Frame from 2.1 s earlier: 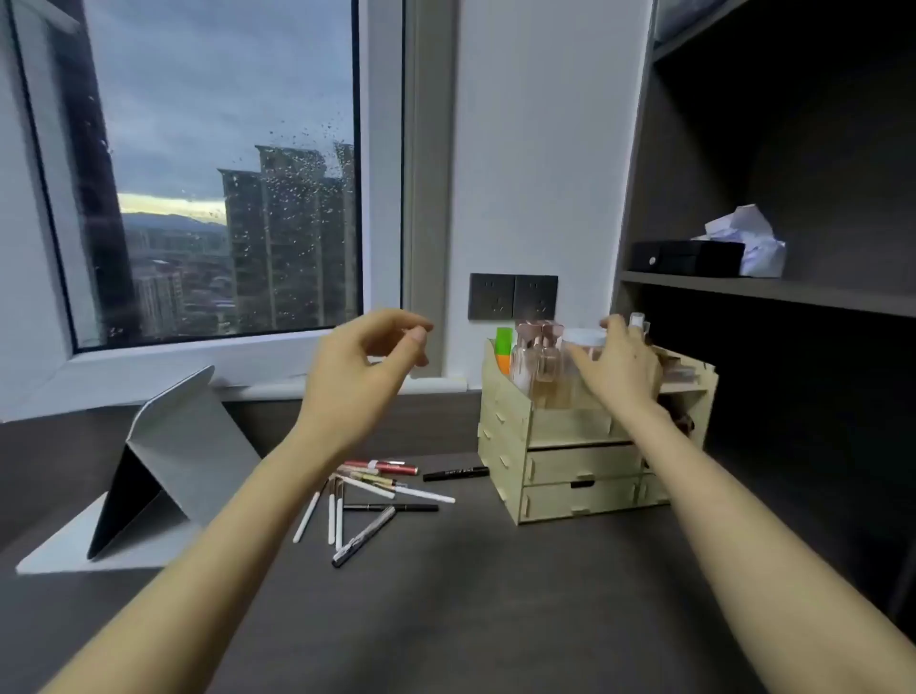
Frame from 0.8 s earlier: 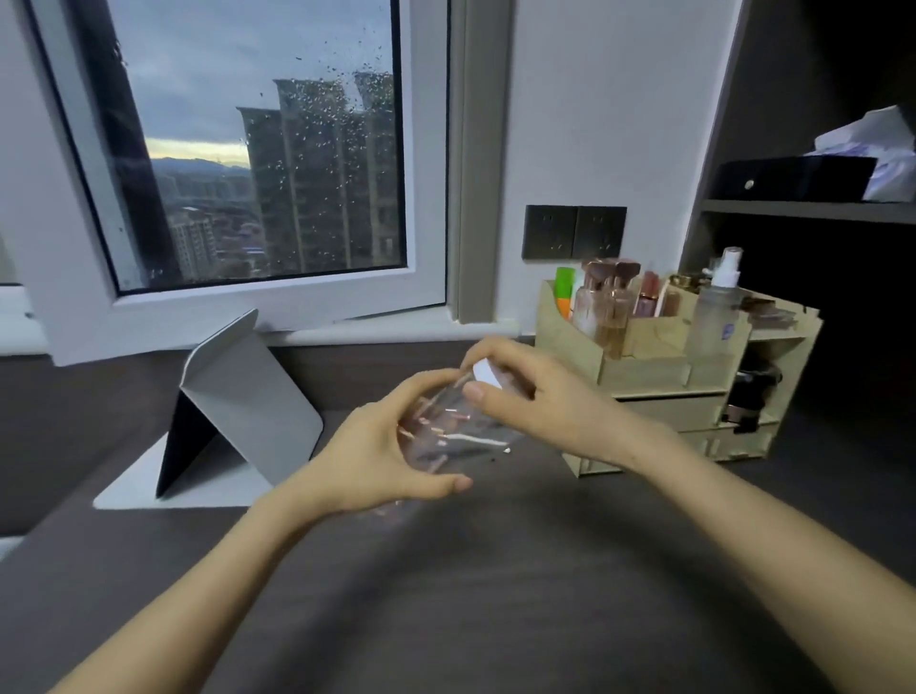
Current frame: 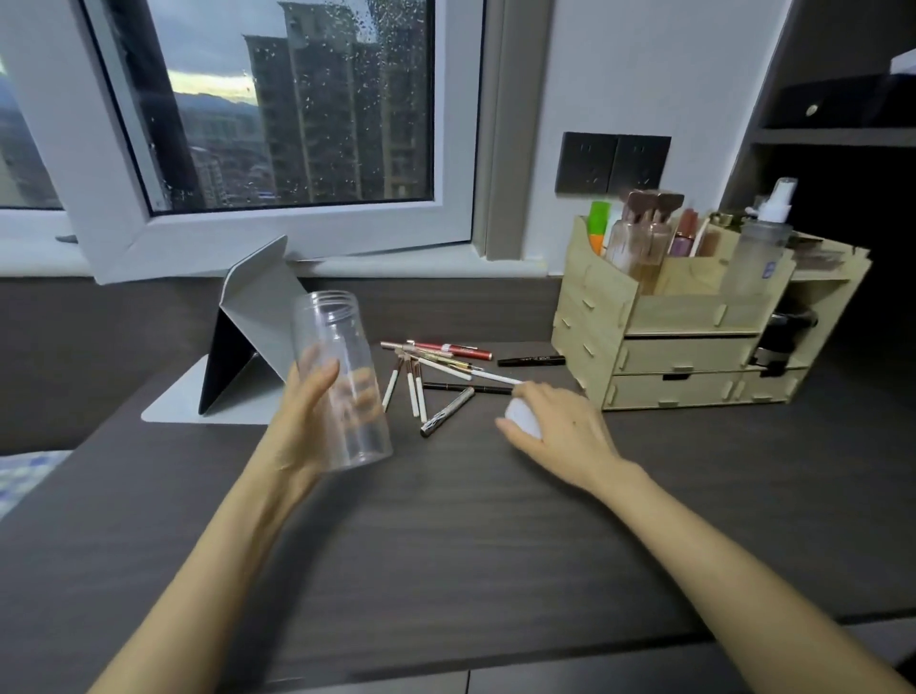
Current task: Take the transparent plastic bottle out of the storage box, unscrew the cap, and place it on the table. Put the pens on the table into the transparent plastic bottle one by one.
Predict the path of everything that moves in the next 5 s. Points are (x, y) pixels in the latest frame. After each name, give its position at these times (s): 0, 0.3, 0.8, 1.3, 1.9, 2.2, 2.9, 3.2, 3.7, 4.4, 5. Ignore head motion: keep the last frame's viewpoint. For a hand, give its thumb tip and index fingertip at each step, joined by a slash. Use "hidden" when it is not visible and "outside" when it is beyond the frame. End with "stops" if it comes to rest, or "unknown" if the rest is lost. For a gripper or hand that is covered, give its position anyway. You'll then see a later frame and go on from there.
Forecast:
transparent plastic bottle: (341, 381) (336, 393) (335, 392) (387, 396) (383, 418) (366, 394) (374, 401) (375, 400) (375, 395) (393, 403) (375, 395)
white bottle cap: (522, 418) (528, 438) (511, 407) stops
silver pen with dark tip: (448, 411) (448, 411) (430, 426) (442, 335) (399, 427) (361, 414) (366, 419) hidden hidden hidden hidden
slim black pen: (469, 388) (469, 388) (469, 388) (469, 388) (469, 388) (454, 392) (411, 382) (381, 406) (380, 401) stops
thick black pen: (531, 361) (531, 361) (531, 361) (531, 361) (531, 361) (531, 361) (531, 361) (531, 361) (512, 365) (419, 397) (369, 412)
left hand: (351, 368)/(344, 333) (361, 381)/(308, 343) (364, 384)/(305, 346) (405, 425)/(366, 354) (392, 437)/(388, 381) (376, 422)/(347, 363) (386, 423)/(359, 366) (382, 427)/(354, 367) (383, 418)/(355, 363) (389, 417)/(371, 363) (378, 412)/(353, 357)
right hand: (500, 419)/(519, 400) (510, 444)/(521, 420) (451, 413)/(450, 423) (462, 323)/(479, 300) (439, 411)/(430, 411) (474, 399)/(477, 387) (409, 379)/(408, 377) (458, 353)/(450, 339) (518, 359)/(513, 360) (434, 397)/(442, 387) (474, 352)/(475, 353)

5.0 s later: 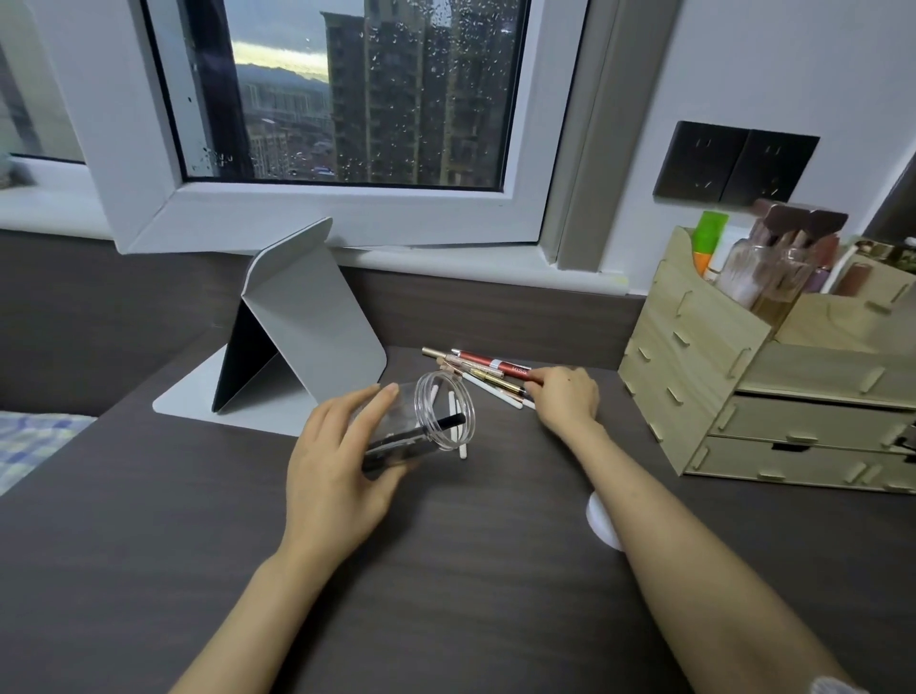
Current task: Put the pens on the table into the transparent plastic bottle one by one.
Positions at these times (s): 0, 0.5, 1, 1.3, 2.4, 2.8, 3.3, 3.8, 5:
gold pen: (495, 381) (510, 357) (448, 433) (400, 450) (381, 432) (396, 453) (387, 443) (379, 433) hidden
red pen with silver band: (498, 366) (498, 366) (498, 366) (498, 366) (525, 335) (477, 419) (441, 435) (411, 410) (405, 430)
left hand: (411, 450)/(390, 379) (407, 452)/(384, 377) (416, 462)/(405, 394) (412, 464)/(401, 394) (406, 456)/(384, 380) (417, 465)/(407, 394) (413, 475)/(417, 401) (400, 458)/(381, 380) (425, 464)/(384, 381)
right hand: (530, 376)/(530, 376) (549, 363)/(542, 364) (483, 431)/(480, 423) (445, 436)/(448, 415) (563, 368)/(554, 365) (534, 430)/(532, 420) (466, 423)/(466, 432) (525, 365)/(526, 356) (424, 375)/(424, 376)

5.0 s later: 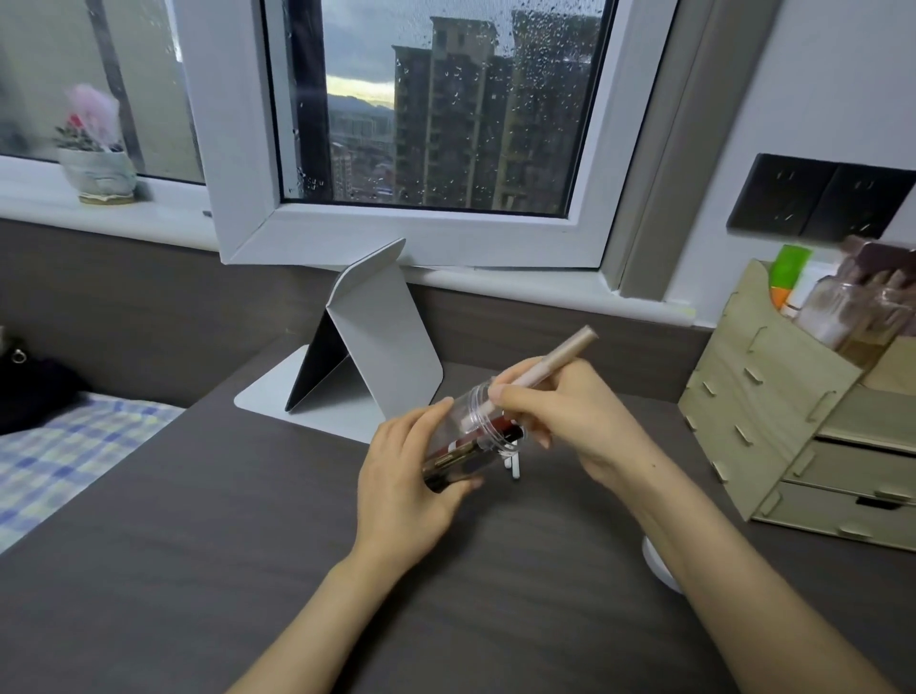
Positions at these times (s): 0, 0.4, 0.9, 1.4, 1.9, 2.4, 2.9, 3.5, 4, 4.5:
transparent plastic bottle: (458, 438) (458, 431) (436, 417) (451, 421) (458, 440) (451, 425) (432, 414) (458, 442) (437, 418) (443, 419)
red pen with silver band: (469, 444) (484, 418) (465, 396) (480, 401) (481, 406) (482, 411) (464, 395) (466, 396) (467, 397) (473, 399)
beige pen: (537, 373) (456, 439) (435, 425) (447, 429) hidden hidden hidden hidden hidden hidden
thin silver pen: (545, 384) (545, 384) (535, 393) (573, 342) (543, 354) hidden hidden hidden hidden hidden
white makeup brush: (624, 446) (624, 446) (624, 446) (624, 446) (624, 446) (624, 446) (600, 432) (525, 397) hidden hidden
white makeup brush: (541, 408) (541, 408) (541, 408) (541, 408) (541, 408) (541, 408) (541, 408) (536, 406) (533, 404) (577, 370)
left hand: (483, 479)/(450, 395) (472, 470)/(440, 390) (453, 456)/(411, 384) (465, 459)/(428, 386) (486, 482)/(452, 399) (463, 468)/(428, 392) (450, 453)/(408, 384) (474, 481)/(451, 399) (453, 456)/(411, 386) (458, 456)/(419, 387)
right hand: (490, 392)/(491, 394) (527, 378)/(526, 381) (568, 399)/(572, 400) (562, 380)/(555, 383) (492, 387)/(495, 403) (591, 381)/(574, 381) (627, 435)/(621, 430) (498, 399)/(490, 385) (546, 408)/(549, 411) (572, 396)/(573, 391)

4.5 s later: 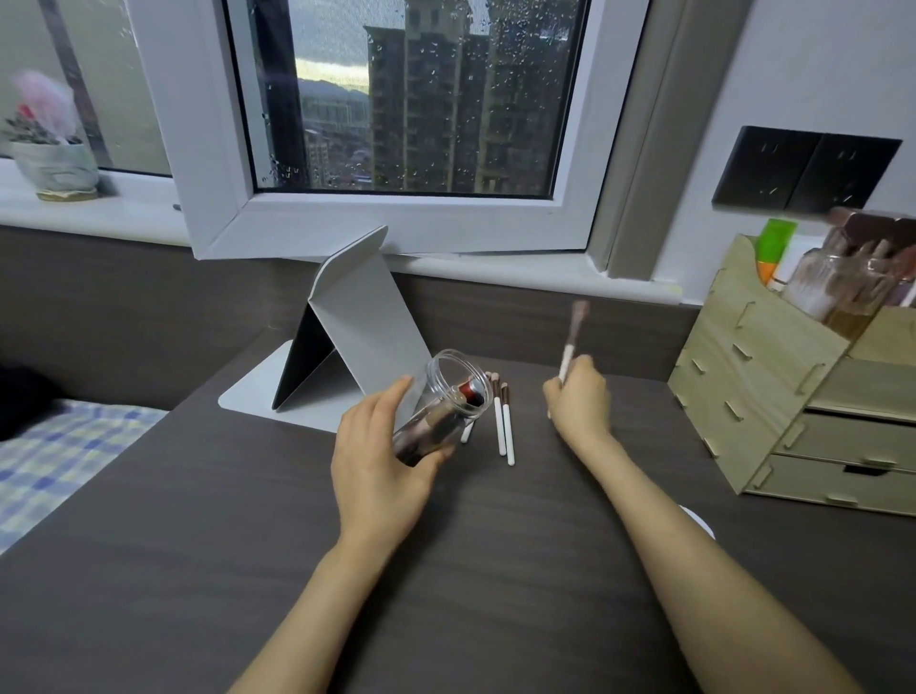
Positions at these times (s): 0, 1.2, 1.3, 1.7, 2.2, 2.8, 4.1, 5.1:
transparent plastic bottle: (435, 411) (406, 398) (408, 398) (429, 406) (445, 417) (427, 405) (442, 415) (446, 415)
red pen with silver band: (465, 389) (434, 371) (433, 372) (458, 383) (457, 382) (455, 382) (474, 395) (476, 398)
white makeup brush: (508, 426) (508, 426) (511, 432) (531, 415) hidden hidden hidden hidden
white makeup brush: (468, 428) (468, 428) (468, 428) (468, 428) (468, 428) (468, 428) (468, 428) (575, 329)
left hand: (452, 447)/(409, 379) (434, 433)/(378, 366) (434, 432)/(378, 367) (449, 445)/(404, 376) (461, 460)/(425, 383) (446, 444)/(398, 375) (458, 455)/(416, 382) (458, 454)/(419, 380)
right hand: (564, 380)/(565, 375) (510, 404)/(523, 399) (510, 403)/(524, 398) (534, 390)/(534, 391) (506, 351)/(524, 302) (515, 392)/(528, 382) (534, 349)/(522, 352) (556, 323)/(560, 319)

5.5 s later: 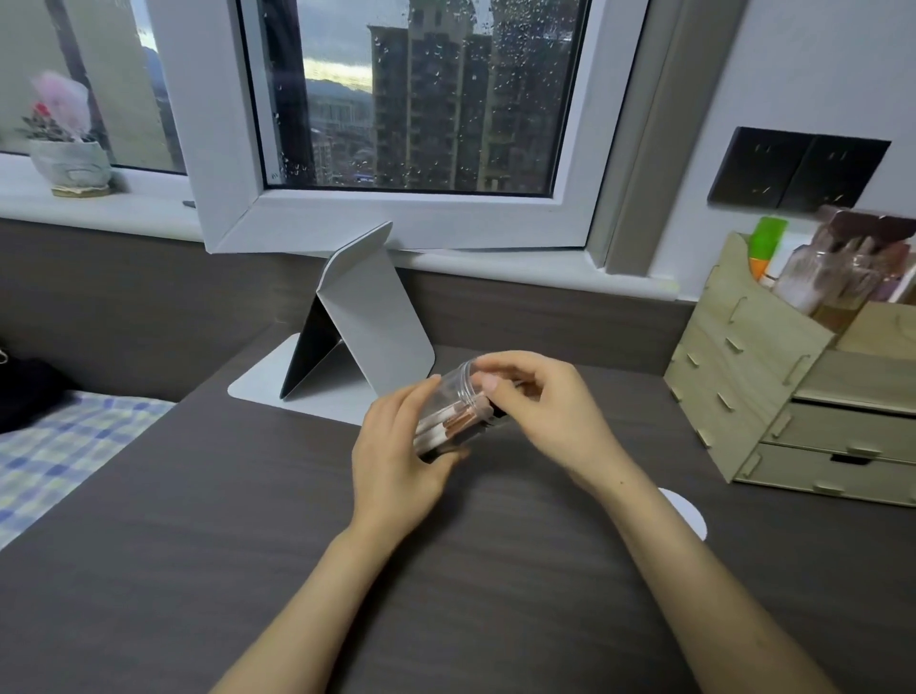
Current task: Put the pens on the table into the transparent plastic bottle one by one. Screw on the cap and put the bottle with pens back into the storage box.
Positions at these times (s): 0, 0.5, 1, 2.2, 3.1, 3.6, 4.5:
transparent plastic bottle: (448, 414) (462, 413) (511, 447) (515, 506) (653, 419) outside outside
white bottle cap: (683, 515) (668, 515) (639, 440) (630, 500) (791, 386) outside outside
left hand: (467, 451)/(438, 375) (472, 456)/(440, 378) (529, 505)/(508, 398) (546, 565)/(542, 439) (664, 480)/(636, 353) (799, 339)/(784, 303) (841, 316)/(792, 297)
right hand: (486, 378)/(469, 364) (642, 539)/(647, 476) (592, 452)/(599, 377) (575, 467)/(551, 394) (667, 378)/(716, 328) outside (886, 252)/outside

